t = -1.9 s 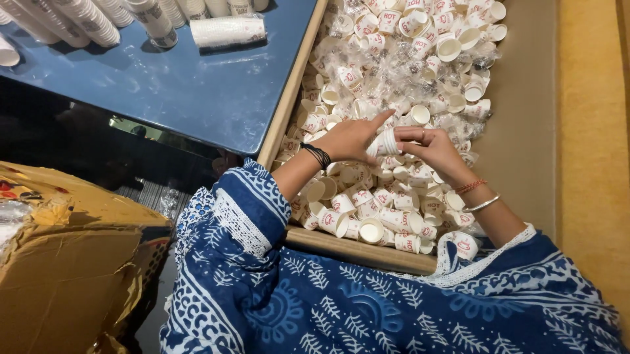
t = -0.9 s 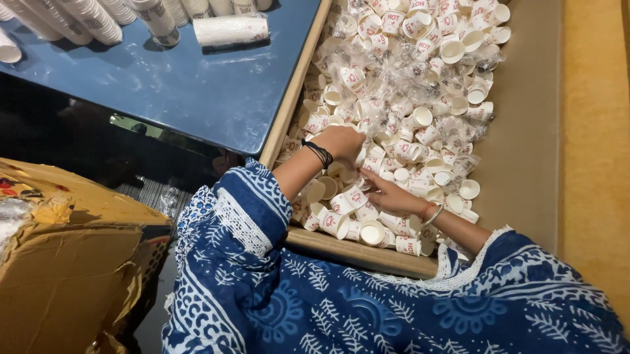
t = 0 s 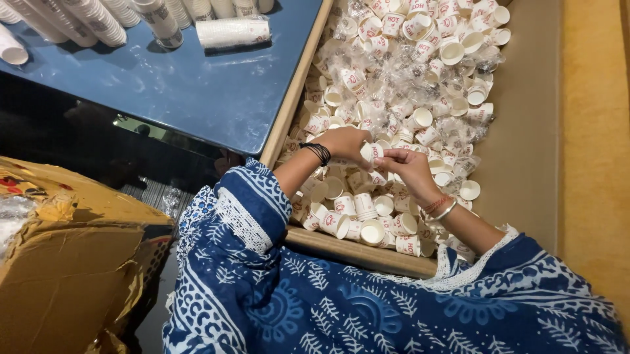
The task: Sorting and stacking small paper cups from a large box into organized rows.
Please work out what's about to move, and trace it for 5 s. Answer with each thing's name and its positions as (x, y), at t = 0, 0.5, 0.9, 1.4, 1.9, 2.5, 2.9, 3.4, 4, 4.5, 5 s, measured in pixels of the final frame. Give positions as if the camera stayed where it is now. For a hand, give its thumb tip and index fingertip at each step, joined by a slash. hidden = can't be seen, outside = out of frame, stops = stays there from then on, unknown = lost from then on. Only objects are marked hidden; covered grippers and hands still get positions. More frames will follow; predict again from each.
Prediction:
stack of nested white paper cups: (366, 150) (366, 130) (381, 128) (391, 142) (391, 142) (364, 147) (384, 161) (363, 142) (367, 146) (390, 147) (397, 139)
few white paper cups with red print: hidden hidden hidden hidden hidden hidden hidden hidden (410, 168) (425, 141) (427, 137)
left hand: (364, 174)/(364, 146) (371, 149)/(376, 120) (390, 152)/(397, 120) (397, 167)/(405, 122) (395, 161)/(394, 100) (360, 167)/(358, 144) (376, 185)/(397, 155) (351, 161)/(359, 135) (356, 167)/(362, 138) (390, 167)/(387, 139) (400, 163)/(399, 134)
right hand: (381, 161)/(380, 154) (421, 122)/(412, 123) (418, 128)/(411, 128) (417, 133)/(405, 119) (411, 130)/(415, 99) (387, 175)/(377, 154) (385, 167)/(386, 129) (386, 206)/(387, 184) (411, 168)/(413, 170) (426, 131)/(422, 129) (426, 133)/(420, 124)

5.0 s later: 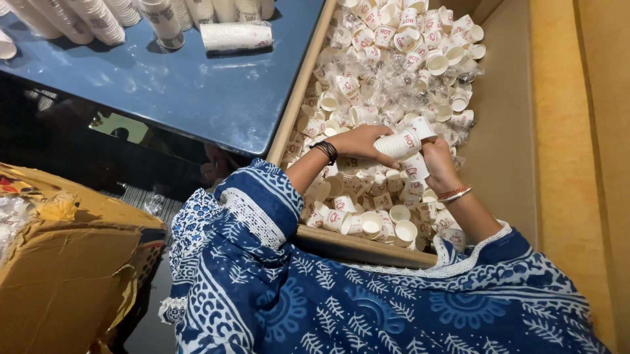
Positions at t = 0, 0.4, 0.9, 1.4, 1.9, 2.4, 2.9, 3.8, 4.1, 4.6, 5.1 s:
stack of nested white paper cups: (391, 147) (396, 145) (400, 163) (402, 195) (385, 164) (390, 164) (397, 140) (382, 148) (386, 159) (388, 146) (380, 141)
few white paper cups with red print: (418, 146) (443, 151) (448, 176) hidden hidden hidden hidden hidden hidden hidden hidden
left hand: (394, 170)/(392, 142) (395, 168)/(407, 132) (394, 185)/(420, 148) (392, 214)/(411, 185) (369, 179)/(385, 153) (383, 183)/(392, 141) (397, 164)/(408, 125) (373, 167)/(383, 137) (372, 176)/(379, 151) (377, 167)/(399, 130) (369, 162)/(386, 126)
right hand: (418, 141)/(412, 133) (436, 146)/(430, 149) (430, 159)/(434, 149) (424, 137)/(393, 144) (415, 201)/(413, 187) (403, 180)/(404, 120) (418, 154)/(410, 146) (391, 175)/(381, 163) (399, 167)/(386, 134) (420, 146)/(416, 111) (393, 174)/(385, 166)

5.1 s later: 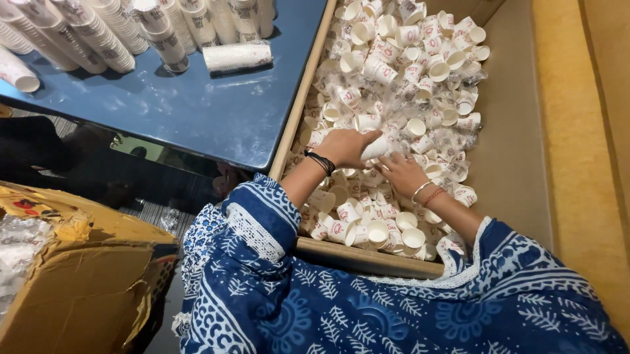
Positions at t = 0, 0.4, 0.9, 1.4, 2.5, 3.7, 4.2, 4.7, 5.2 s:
stack of nested white paper cups: (376, 148) (372, 150) (401, 145) (414, 129) (553, 94) (495, 112) (439, 140) (451, 133) (434, 134)
clear plastic sleeve: hidden hidden hidden hidden (380, 129) (369, 107) (379, 130) (382, 126) (380, 120)
left hand: (366, 170)/(381, 132) (361, 170)/(377, 134) (398, 162)/(409, 133) (361, 113)/(358, 114) (368, 145)/(354, 135) (368, 87)/(346, 100) (380, 122)/(378, 122) (379, 121)/(371, 117) (380, 117)/(381, 107)
right hand: (392, 179)/(384, 172) (412, 150)/(405, 140) (422, 139)/(422, 127) (451, 130)/(412, 106) (623, 113)/(568, 83) (567, 116)/(502, 95) (485, 140)/(443, 124) (493, 137)/(452, 116) (477, 136)/(440, 120)

